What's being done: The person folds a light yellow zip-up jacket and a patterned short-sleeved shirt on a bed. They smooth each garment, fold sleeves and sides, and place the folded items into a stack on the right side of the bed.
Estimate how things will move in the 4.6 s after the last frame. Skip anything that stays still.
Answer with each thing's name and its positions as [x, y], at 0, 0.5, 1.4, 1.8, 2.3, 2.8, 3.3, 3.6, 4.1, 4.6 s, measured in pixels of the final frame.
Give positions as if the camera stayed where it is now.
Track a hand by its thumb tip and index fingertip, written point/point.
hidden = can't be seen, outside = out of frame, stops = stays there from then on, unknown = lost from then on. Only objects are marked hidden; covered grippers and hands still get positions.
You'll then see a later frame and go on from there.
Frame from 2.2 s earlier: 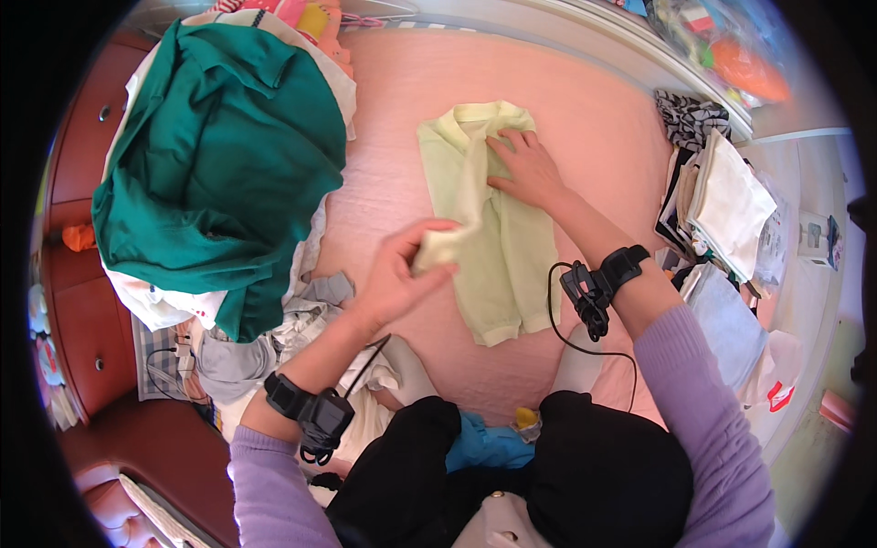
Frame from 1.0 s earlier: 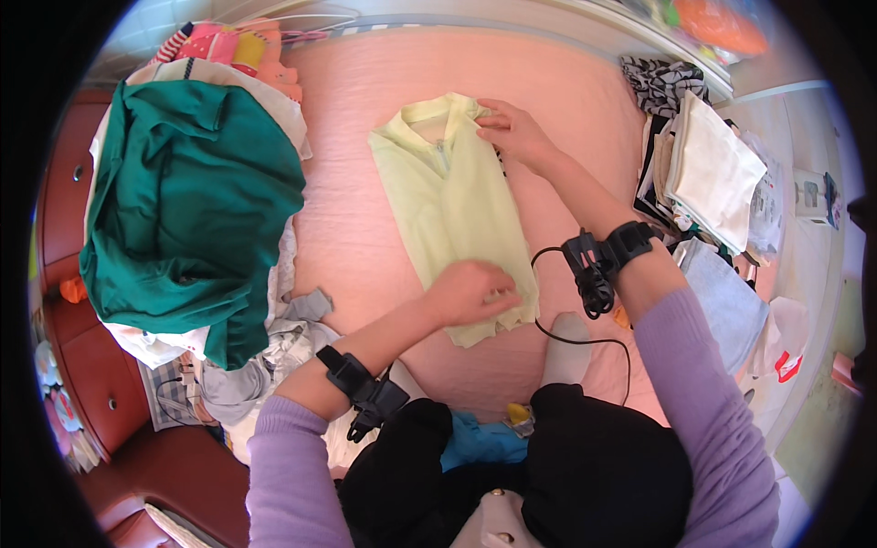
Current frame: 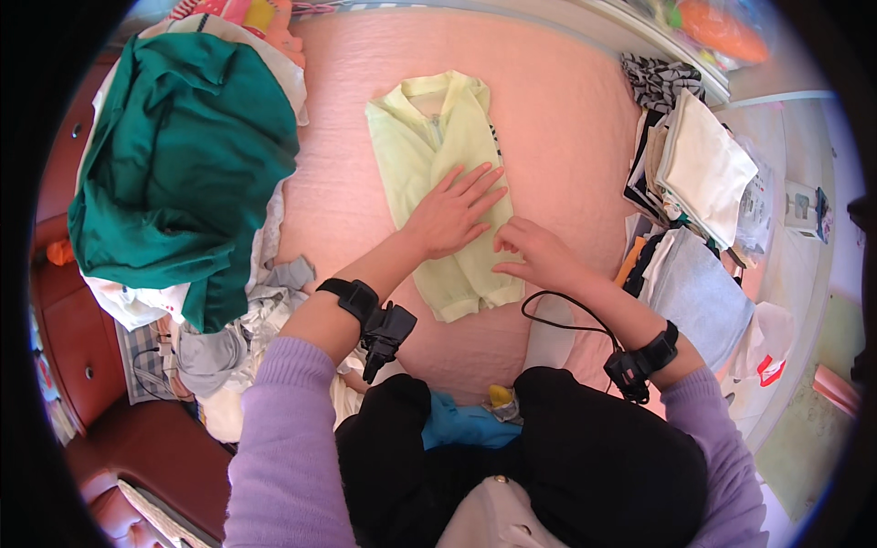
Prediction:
light yellow zip-up jacket: [445, 195] [445, 193] [445, 190] [434, 144] [432, 142] [435, 137] [435, 136] [446, 163] [457, 197] [461, 195]
left hand: [486, 231]/[505, 186] [433, 244]/[473, 204] [426, 239]/[456, 221] [398, 160]/[417, 161] [400, 145]/[405, 150] [394, 141]/[391, 137] [400, 190]/[382, 177] [401, 217]/[394, 194] [407, 177]/[388, 182] [414, 180]/[404, 165]
right hand: [502, 273]/[502, 248] [525, 250]/[495, 225] [502, 220]/[471, 212] [478, 145]/[469, 153] [463, 136]/[466, 133] [483, 122]/[492, 105] [495, 165]/[504, 150] [517, 188]/[519, 169] [494, 161]/[512, 158] [501, 149]/[508, 136]

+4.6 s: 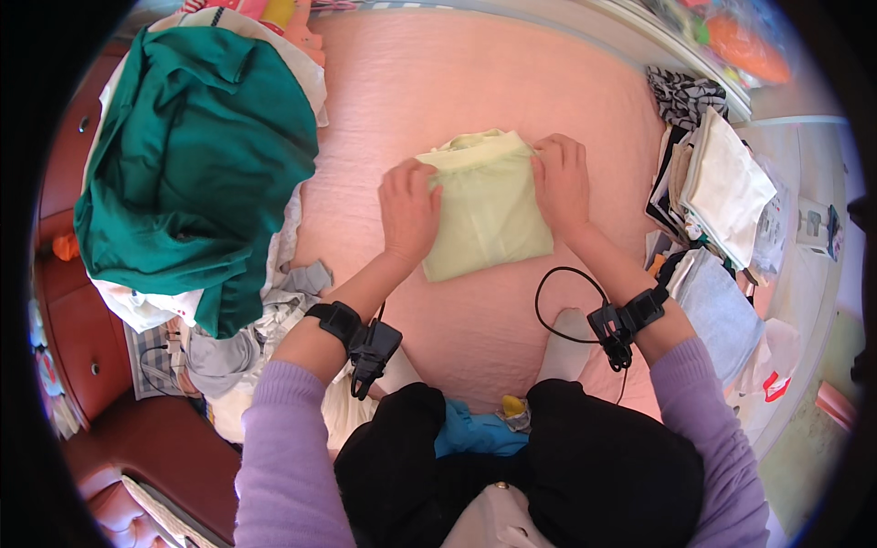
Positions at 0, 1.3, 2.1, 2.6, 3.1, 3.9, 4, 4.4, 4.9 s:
light yellow zip-up jacket: [485, 205] [476, 136] [478, 202] [482, 200] [526, 189] [730, 175] [731, 172] [728, 170] [729, 184]
left hand: [438, 189]/[428, 173] [409, 162]/[415, 131] [471, 211]/[468, 162] [452, 168]/[445, 126] [457, 173]/[469, 161] [509, 163]/[518, 152] [509, 168]/[516, 158] unknown
right hand: [527, 161]/[535, 147] [540, 144]/[542, 127] [493, 199]/[496, 155] [511, 205]/[531, 172] [553, 215]/[543, 188] [721, 221]/[719, 188] [719, 225]/[718, 188] [734, 239]/[740, 207] [749, 256]/[761, 230]

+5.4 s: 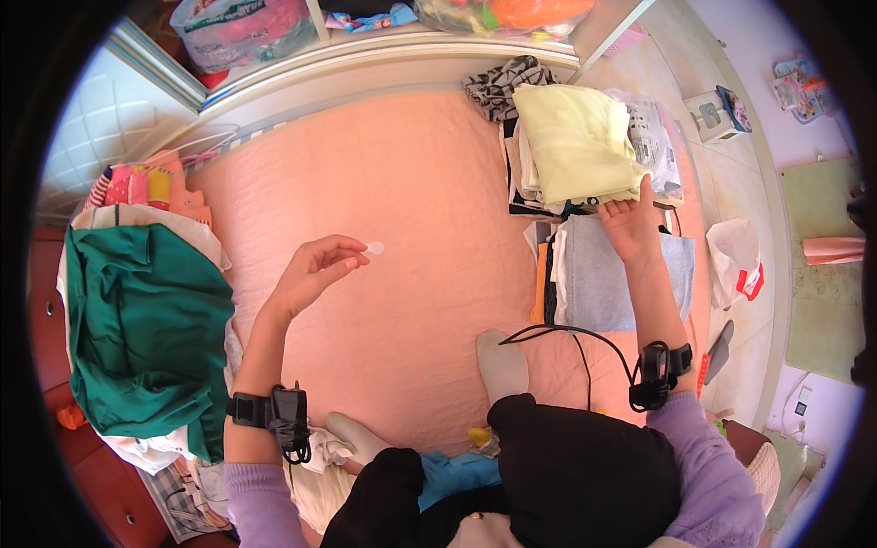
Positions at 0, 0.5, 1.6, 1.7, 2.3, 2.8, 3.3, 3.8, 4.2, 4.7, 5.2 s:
light yellow zip-up jacket: [578, 142] [585, 123] [580, 148] [580, 147] [579, 150] [569, 152] [575, 145] [564, 158] stops
left hand: [355, 262]/[364, 253] [352, 267]/[361, 257] [358, 275]/[366, 267] [358, 276]/[365, 268] [366, 278]/[373, 271] [360, 283]/[366, 276] [362, 286]/[368, 279] [358, 291]/[364, 283] [341, 298]/[344, 289] [267, 456]/[259, 443] [246, 456]/[247, 451]
right hand: [643, 174]/[618, 176] [619, 146]/[635, 124] [623, 157]/[640, 143] [620, 163]/[636, 151] [539, 114]/[516, 96] [567, 95]/[556, 93] [549, 124]/[550, 95] [587, 128]/[602, 102] [576, 131]/[589, 99] [581, 136]/[583, 103] [550, 143]/[530, 98]

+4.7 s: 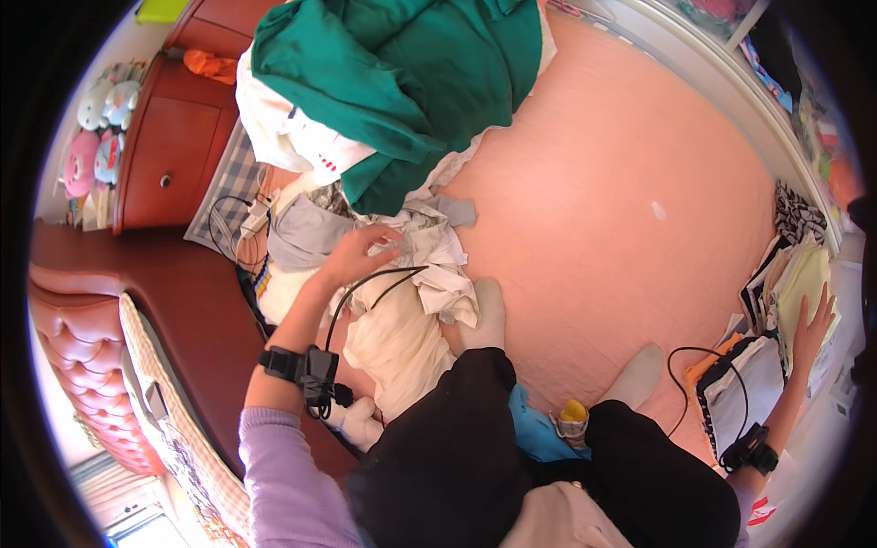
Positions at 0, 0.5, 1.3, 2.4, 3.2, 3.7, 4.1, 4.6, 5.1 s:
gray patterned short-sleeved shirt: [395, 244] [399, 224] hidden [845, 197] [824, 250] [805, 240] [806, 250] [822, 308] [796, 301]
white and gray garment: [441, 226] [441, 226] outside [671, 374] [620, 238] [654, 305] [206, 197] hidden hidden
left hand: [397, 253]/[398, 236] [381, 233]/[383, 231] unknown
right hand: [807, 299]/[824, 282] [826, 291]/[839, 260] unknown

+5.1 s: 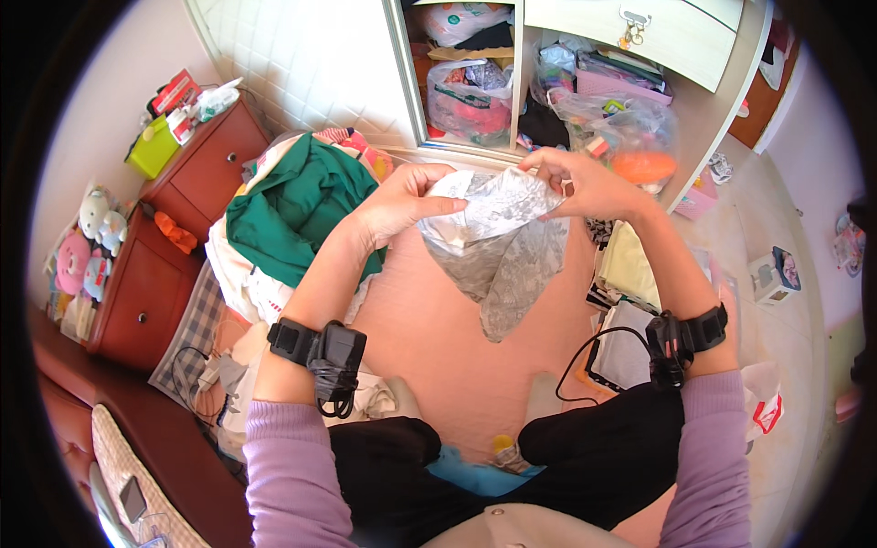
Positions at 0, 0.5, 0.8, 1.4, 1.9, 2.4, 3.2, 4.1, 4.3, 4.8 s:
gray patterned short-sleeved shirt: [499, 240] [485, 261] [508, 248] [487, 247] [489, 230] [480, 224] [493, 239] [498, 268] [498, 266] [499, 273]
left hand: [463, 206]/[473, 192] [463, 209]/[453, 197] [500, 227]/[503, 214] [448, 176]/[443, 172] [416, 161]/[415, 156] [373, 162]/[371, 154] [429, 187]/[429, 178] [464, 205]/[462, 200] [483, 211]/[481, 212] [494, 212]/[499, 216]
right hand: [541, 219]/[521, 175] [516, 190]/[520, 181] [525, 180]/[530, 168] [517, 206]/[520, 184] [546, 174]/[553, 162] [559, 167]/[573, 171] [538, 160]/[565, 173] [535, 215]/[529, 201] [528, 208]/[525, 196] [519, 219]/[516, 215]

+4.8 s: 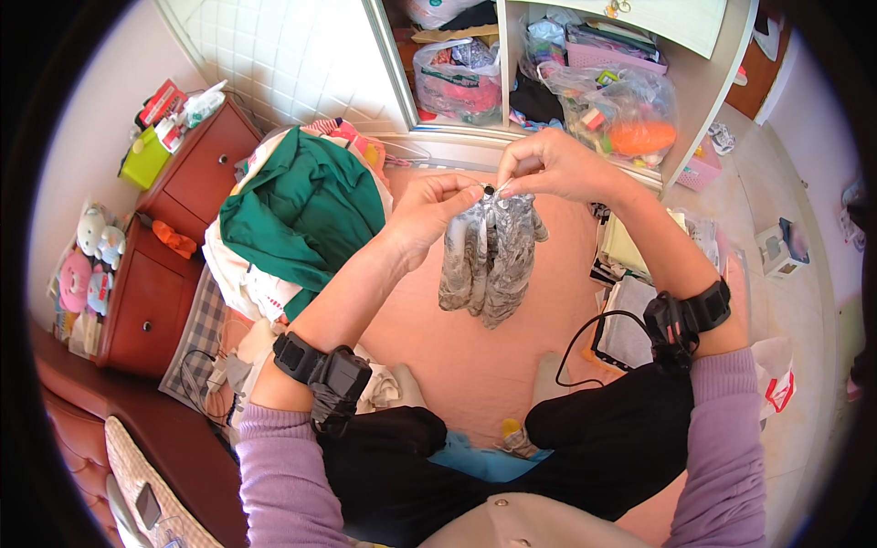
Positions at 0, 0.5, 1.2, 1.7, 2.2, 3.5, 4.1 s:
left hand: [480, 190]/[487, 194] [485, 195]/[490, 191] [484, 198]/[489, 197] [480, 193]/[490, 197] [492, 202]/[492, 201] stops

